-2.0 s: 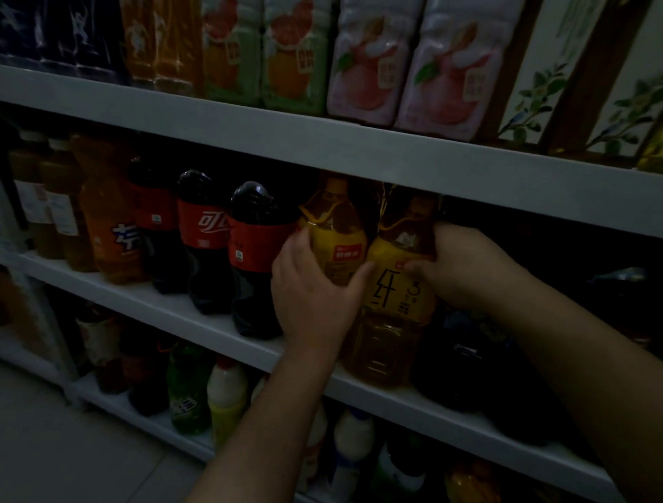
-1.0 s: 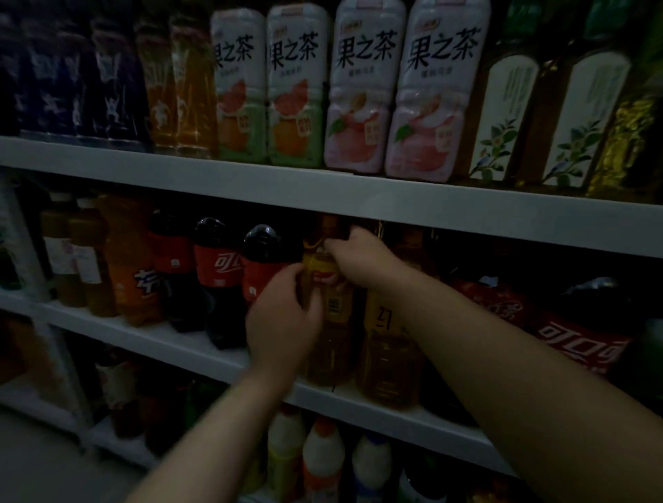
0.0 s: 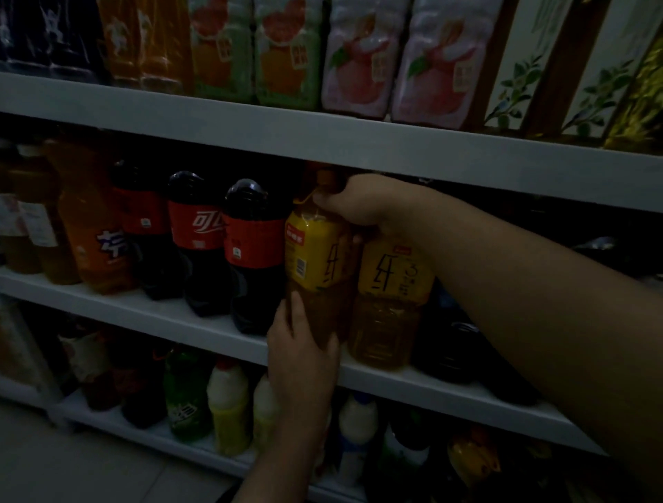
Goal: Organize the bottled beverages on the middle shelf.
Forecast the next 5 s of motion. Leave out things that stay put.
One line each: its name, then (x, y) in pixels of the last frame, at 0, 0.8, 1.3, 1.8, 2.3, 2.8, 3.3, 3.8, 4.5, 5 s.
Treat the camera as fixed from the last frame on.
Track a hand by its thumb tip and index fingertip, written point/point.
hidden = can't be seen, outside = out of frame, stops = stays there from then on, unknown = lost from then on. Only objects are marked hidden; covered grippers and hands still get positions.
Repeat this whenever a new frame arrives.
yellow-label tea bottle: (322, 264) (325, 265) (320, 265) (315, 276) (310, 290) stops
dark bottle with green and white label: (402, 459) (402, 459) (402, 459) (402, 459) (402, 459) (402, 459) (412, 460) (417, 459) (425, 459) (419, 455)
orange drink bottle with dark label: (471, 465) (471, 465) (471, 465) (471, 465) (471, 465) (453, 474) (446, 467) (453, 472) stops
left hand: (335, 337)/(292, 294) (311, 320)/(282, 294) (326, 328)/(292, 312) (357, 347)/(310, 314) (374, 384)/(342, 357) (399, 435)/(391, 408) (411, 424)/(408, 402) (416, 411)/(407, 404) (423, 416)/(419, 389) (426, 411)/(409, 388)

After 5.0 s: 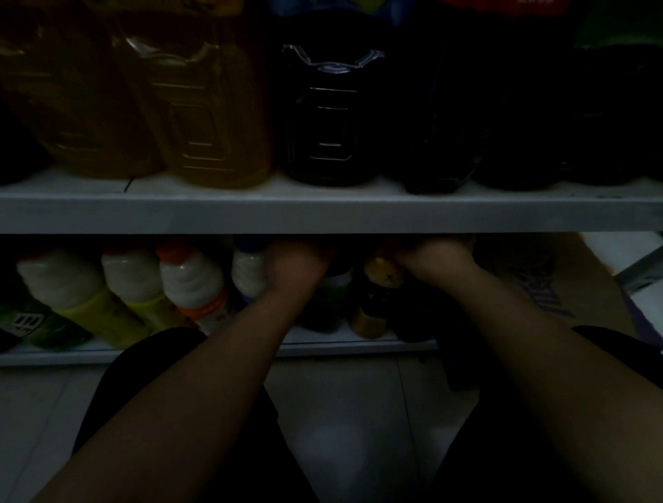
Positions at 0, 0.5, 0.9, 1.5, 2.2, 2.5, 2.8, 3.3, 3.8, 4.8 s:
dark bottle with green and white label: (329, 290) (327, 293) (323, 295) (326, 293) (325, 293) (326, 292) (316, 298) stops
dark bottle with yellow handle: (420, 311) (420, 311) (420, 311) (441, 289) (429, 290) (429, 290) (433, 288) (437, 292) (457, 283) (457, 283)
white bottle with orange label: (195, 288) (195, 288) (195, 288) (195, 288) (195, 288) (195, 288) (195, 288) (195, 288) (195, 288) (188, 305)
white bottle with blue label: (252, 280) (252, 280) (252, 280) (252, 280) (252, 280) (252, 280) (252, 280) (252, 280) (252, 280) (239, 313)
left hand: (333, 242)/(312, 221) (343, 249)/(329, 216) (341, 254)/(321, 231) (338, 248)/(318, 230) (323, 261)/(309, 234) (314, 264)/(309, 236) (291, 257)/(285, 248) (243, 247)/(226, 259) (177, 246)/(155, 260) (179, 261)/(162, 250)
right hand: (377, 244)/(398, 212) (388, 244)/(401, 215) (436, 250)/(460, 251) (450, 250)/(461, 225) (444, 277)/(449, 248) (436, 281)/(437, 261) (445, 285)/(444, 259) (456, 289)/(444, 263) (354, 310)/(349, 289) (214, 265)/(236, 245)

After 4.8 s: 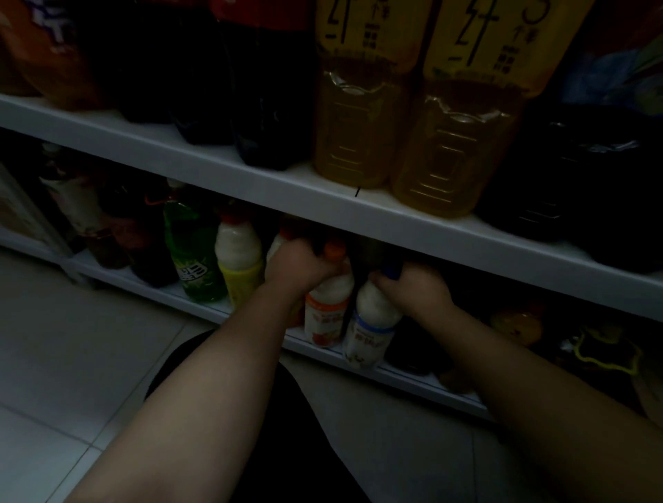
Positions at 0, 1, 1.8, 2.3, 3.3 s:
white bottle with blue label: (373, 319) (372, 312) (348, 306) stops
left hand: (347, 260)/(326, 247) (342, 257)/(329, 245) (291, 232)/(274, 233) (223, 234)/(206, 219) (254, 233)/(241, 212)
right hand: (370, 272)/(385, 261) (373, 270)/(388, 258) (312, 277)/(303, 258) (277, 239)/(270, 228) (269, 233)/(284, 225)

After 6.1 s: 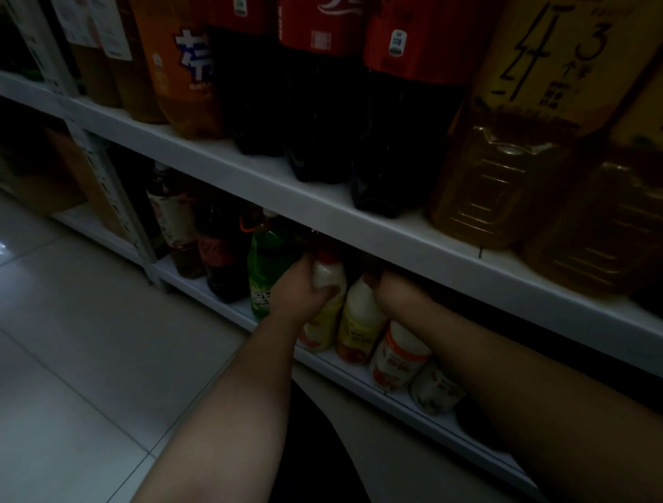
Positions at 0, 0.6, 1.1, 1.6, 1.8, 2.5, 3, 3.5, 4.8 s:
white bottle with yellow label: (324, 303) (324, 301) (324, 301) (324, 300) (324, 298) (306, 287) stops
white bottle with yellow label: (362, 318) (355, 330) (356, 326) (357, 322) (358, 320) (349, 305) stops
left hand: (338, 285)/(317, 250) (342, 287)/(313, 251) (340, 286)/(311, 249) (341, 287)/(310, 250) (341, 286)/(312, 250) (226, 246)/(227, 238) (218, 223)/(221, 198) (191, 241)/(187, 251) (301, 43)/(291, 4)
right hand: (368, 276)/(368, 271) (368, 276)/(372, 268) (364, 277)/(371, 266) (366, 272)/(377, 261) (365, 273)/(379, 256) (350, 300)/(346, 292) (315, 264)/(312, 258) (304, 263)/(286, 233) (381, 117)/(373, 132)

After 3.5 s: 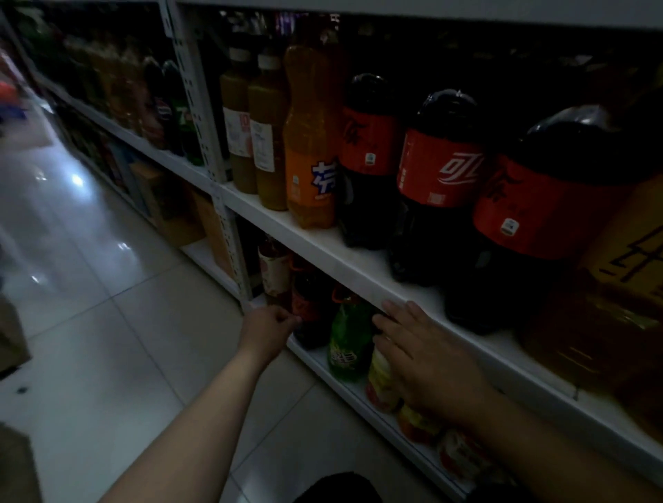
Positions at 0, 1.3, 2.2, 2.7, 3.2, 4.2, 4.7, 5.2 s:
cola bottle with white lettering: (433, 189) (433, 189) (427, 193) (439, 205) (435, 198) (442, 195) (439, 195) (437, 193)
cola bottle with black lettering: (528, 223) (528, 223) (513, 231) (512, 244) (519, 239) (527, 235) stops
left hand: (297, 316)/(292, 323) (422, 213)/(416, 180) (458, 197)/(410, 151) (501, 100)/(452, 78) (495, 100)/(497, 64) (530, 106)/(528, 55) (489, 54)/(478, 60) (507, 42)/(525, 18)
right hand: (395, 364)/(381, 333) (492, 313)/(482, 312) (563, 201)/(598, 166) (502, 111)/(613, 98) (534, 144)/(566, 121) (504, 162)/(566, 138) (506, 160)/(554, 134) (510, 162)/(551, 131)

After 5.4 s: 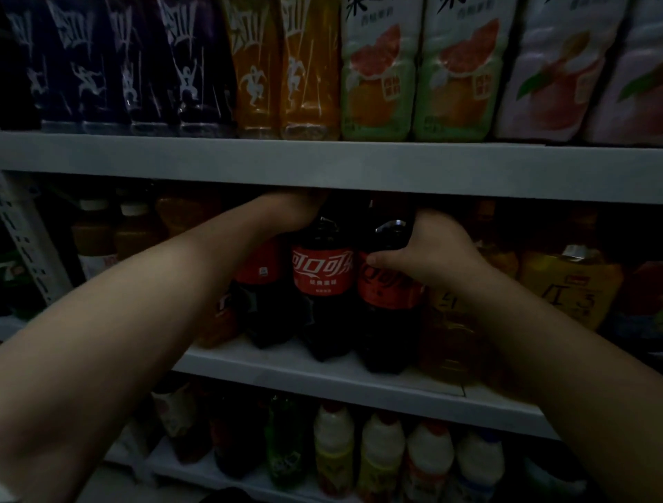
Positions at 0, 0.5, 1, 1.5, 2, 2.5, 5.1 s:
cola bottle with black lettering: (392, 296) (384, 293) (378, 289) (361, 284) (361, 284) (361, 284) hidden
cola bottle with black lettering: (262, 282) (262, 282) (262, 282) (202, 269) (244, 272) (262, 298) hidden
orange Fanta bottle: (202, 275) (202, 275) (202, 275) (202, 275) (202, 275) (174, 273) (180, 234)
white-capped juice bottle: (138, 233) (138, 233) (138, 233) (138, 233) (138, 233) (138, 233) (95, 257)
left hand: (333, 182)/(341, 168) (317, 194)/(315, 184) (275, 303)/(241, 287) (285, 309)/(234, 290) (280, 309)/(242, 291) (245, 323)/(183, 306) (111, 284)/(79, 258)
right hand: (366, 256)/(379, 225) (364, 264)/(382, 230) (365, 265)/(405, 217) (220, 231)/(235, 189) (243, 232)/(250, 201) (154, 205)/(179, 209) (91, 236)/(118, 203)

